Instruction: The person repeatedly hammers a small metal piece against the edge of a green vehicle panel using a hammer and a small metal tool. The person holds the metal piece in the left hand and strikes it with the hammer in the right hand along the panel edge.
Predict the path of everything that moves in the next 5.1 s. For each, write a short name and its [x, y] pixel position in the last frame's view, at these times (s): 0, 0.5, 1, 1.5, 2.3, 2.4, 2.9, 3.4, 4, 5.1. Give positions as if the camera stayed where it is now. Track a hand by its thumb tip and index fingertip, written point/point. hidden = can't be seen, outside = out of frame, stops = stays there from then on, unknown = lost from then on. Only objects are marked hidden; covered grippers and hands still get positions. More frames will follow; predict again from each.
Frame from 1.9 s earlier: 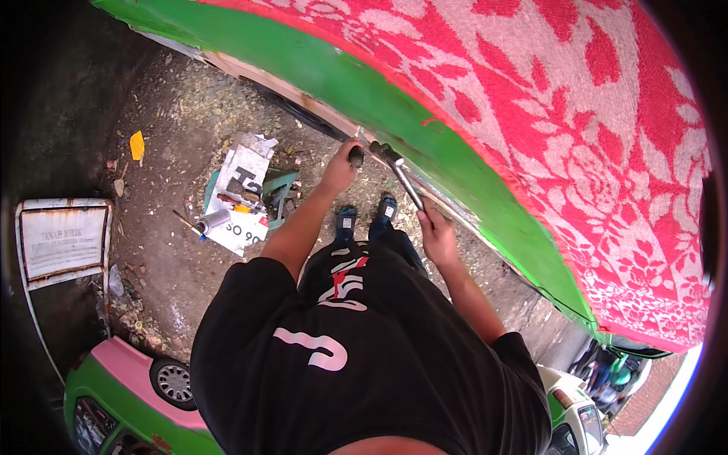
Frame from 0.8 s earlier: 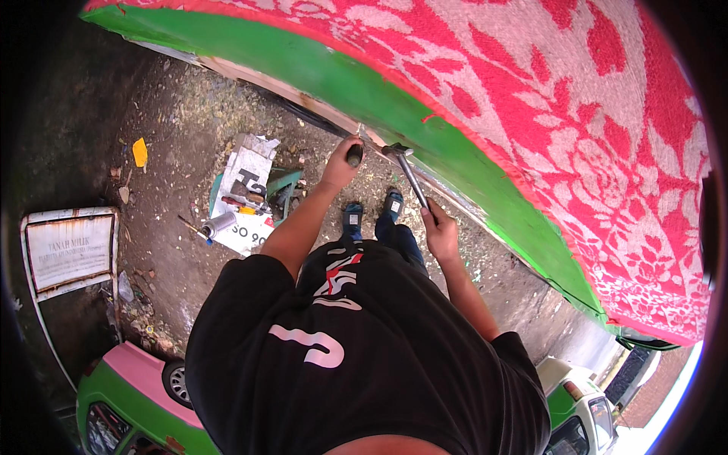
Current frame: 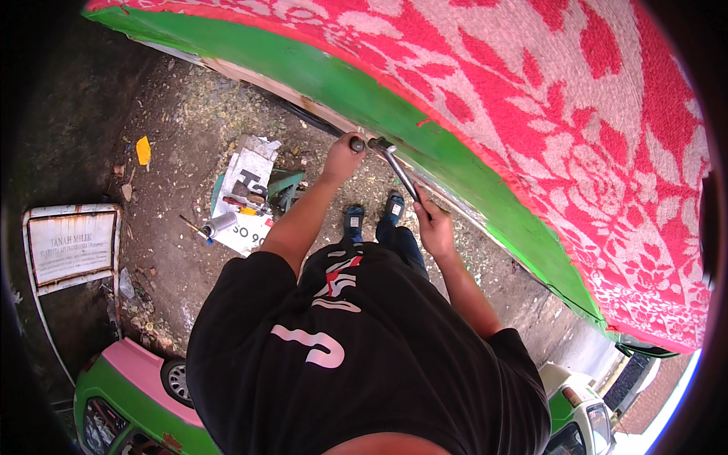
metal hammer with black grip: [402, 175] [411, 181] [409, 183] [395, 174] [382, 170] [395, 168] [384, 171] [392, 173] [419, 182] [396, 175]
right hand: [415, 206]/[417, 185] [425, 211]/[428, 193] [423, 213]/[425, 194] [413, 205]/[413, 186] [398, 201]/[399, 181] [403, 202]/[408, 182] [400, 201]/[399, 181] [402, 201]/[402, 181] [426, 215]/[432, 197] [406, 204]/[409, 184]

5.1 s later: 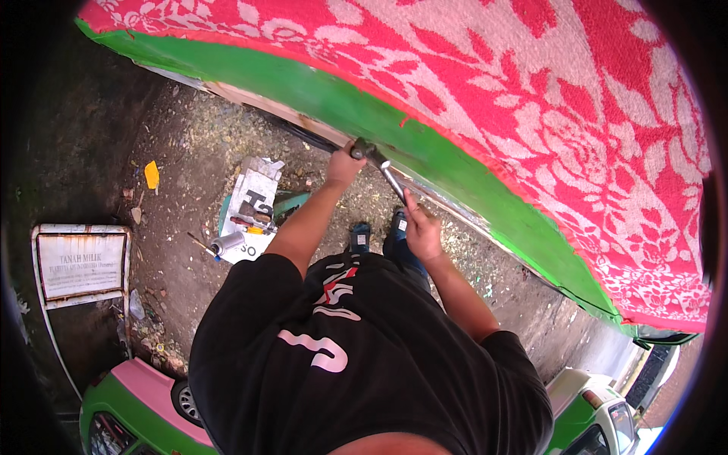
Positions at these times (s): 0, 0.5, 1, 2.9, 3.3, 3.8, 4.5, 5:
metal hammer with black grip: [392, 182] [394, 173] [384, 182] [398, 180] [398, 177] [416, 189] [407, 194] [382, 185]
black-handled chisel tool: [356, 152] [356, 152] [351, 152] [359, 161] [353, 158] [348, 170] [354, 166] [355, 160]
left hand: [363, 156]/[355, 148] [364, 155]/[356, 143] [361, 157]/[356, 145] [367, 166]/[360, 154] [363, 163]/[356, 152] [358, 172]/[353, 162] [362, 168]/[356, 156] [361, 166]/[356, 155]
right hand: [404, 209]/[405, 189] [409, 203]/[407, 181] [398, 207]/[394, 186] [403, 210]/[408, 211] [405, 208]/[409, 210] [422, 218]/[424, 222] [416, 221]/[420, 223] [396, 212]/[400, 208]

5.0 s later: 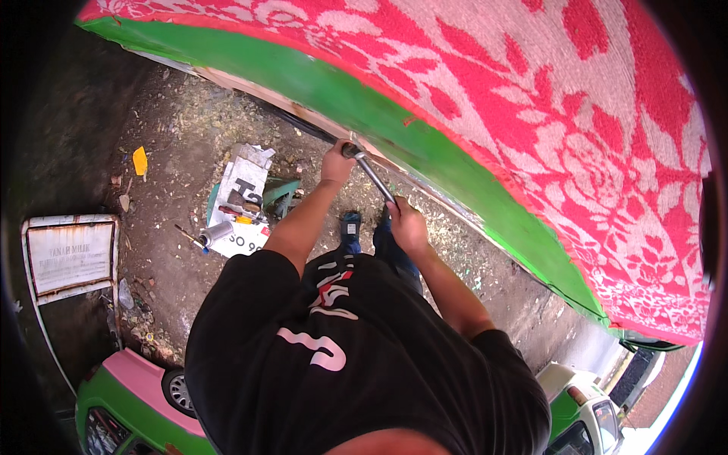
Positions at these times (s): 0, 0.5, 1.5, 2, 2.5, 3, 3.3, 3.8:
metal hammer with black grip: [375, 179] [393, 183] [407, 193] [398, 193] [389, 191] [401, 192] [389, 198] [400, 193]
black-handled chisel tool: [347, 150] [340, 168] [344, 159] [346, 155] [341, 167] [346, 160] [349, 155] [342, 165]
right hand: [389, 207]/[394, 203] [402, 211]/[405, 207] [416, 224]/[419, 223] [408, 223]/[412, 221] [400, 217]/[403, 216] [411, 222]/[414, 220] [398, 223]/[401, 217] [410, 222]/[413, 222]

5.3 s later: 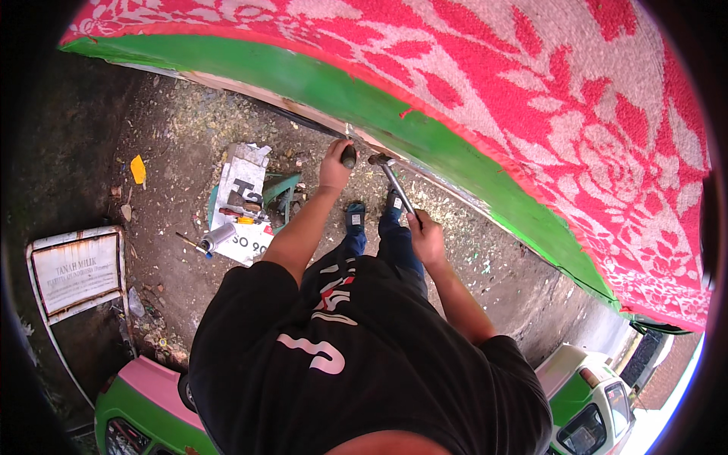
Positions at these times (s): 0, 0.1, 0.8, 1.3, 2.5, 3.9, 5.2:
metal hammer with black grip: [397, 187] [395, 187] [398, 183] [398, 190] [406, 195] [417, 190] [457, 257]
black-handled chisel tool: [348, 155] [349, 155] [355, 153] [358, 157] [363, 156] [343, 163] [343, 230]
left hand: [357, 153]/[351, 142] [357, 153]/[351, 141] [357, 153]/[357, 141] [360, 160]/[361, 147] [363, 156]/[364, 146] [351, 167]/[347, 155] [355, 233]/[351, 222]
right hand: [409, 215]/[412, 216] [407, 215]/[410, 215] [407, 213]/[411, 211] [408, 220]/[412, 219] [417, 223]/[421, 221] [423, 223]/[427, 221] [456, 284]/[455, 276]

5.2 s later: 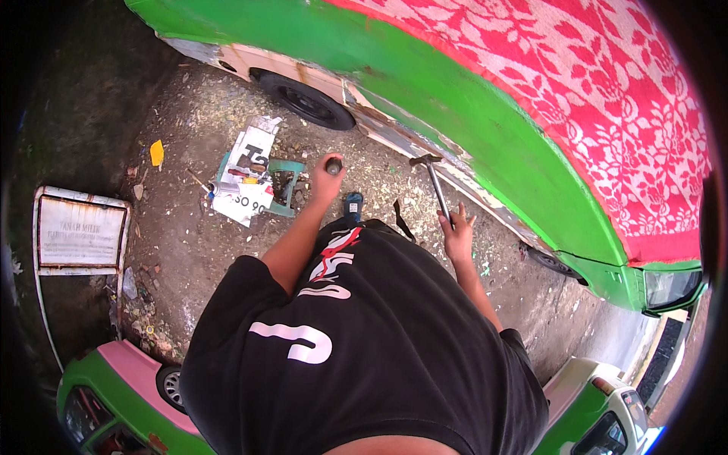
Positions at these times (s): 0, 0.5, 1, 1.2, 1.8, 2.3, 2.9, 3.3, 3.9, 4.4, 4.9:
metal hammer with black grip: [438, 189] [460, 220] [456, 227] [449, 223] [421, 231] [432, 252] [401, 237] [398, 222] [394, 210] [382, 196] [384, 194]
black-handled chisel tool: [333, 166] [351, 168] [353, 169] [352, 159] [351, 155] [393, 170] [389, 167] [389, 157] [388, 155] [389, 156] [394, 155]
left hand: [344, 170]/[340, 159] [361, 173]/[359, 161] [363, 174]/[362, 162] [361, 165]/[360, 154] [352, 161]/[360, 152] [390, 182]/[403, 168] [385, 172]/[397, 170] [382, 162]/[394, 165] [381, 160]/[393, 161] [384, 161]/[397, 161] [390, 161]/[400, 159]
right hand: [441, 216]/[440, 212] [446, 243]/[454, 254] [445, 256]/[449, 260] [438, 251]/[443, 256] [403, 253]/[407, 262] [411, 263]/[405, 275] [386, 241]/[376, 253] [382, 226]/[371, 231] [378, 214]/[385, 215] [367, 200]/[376, 203] [371, 201]/[378, 204]

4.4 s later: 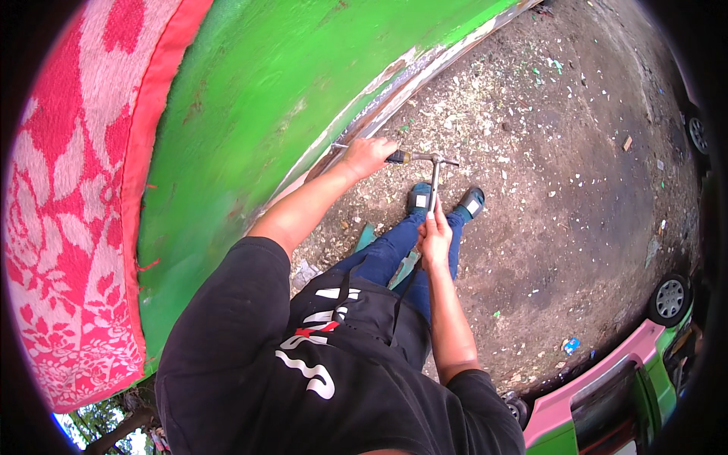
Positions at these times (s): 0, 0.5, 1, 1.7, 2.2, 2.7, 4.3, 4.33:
metal hammer with black grip: [435, 187] [432, 180] [450, 179] [438, 180] [454, 190] [432, 183] [459, 168] [453, 167]
right hand: [431, 212]/[440, 196] [434, 205]/[442, 192] [445, 204]/[452, 189] [435, 206]/[442, 193] [449, 210]/[457, 198] [431, 208]/[439, 194] [441, 185]/[446, 173] [437, 185]/[441, 172]

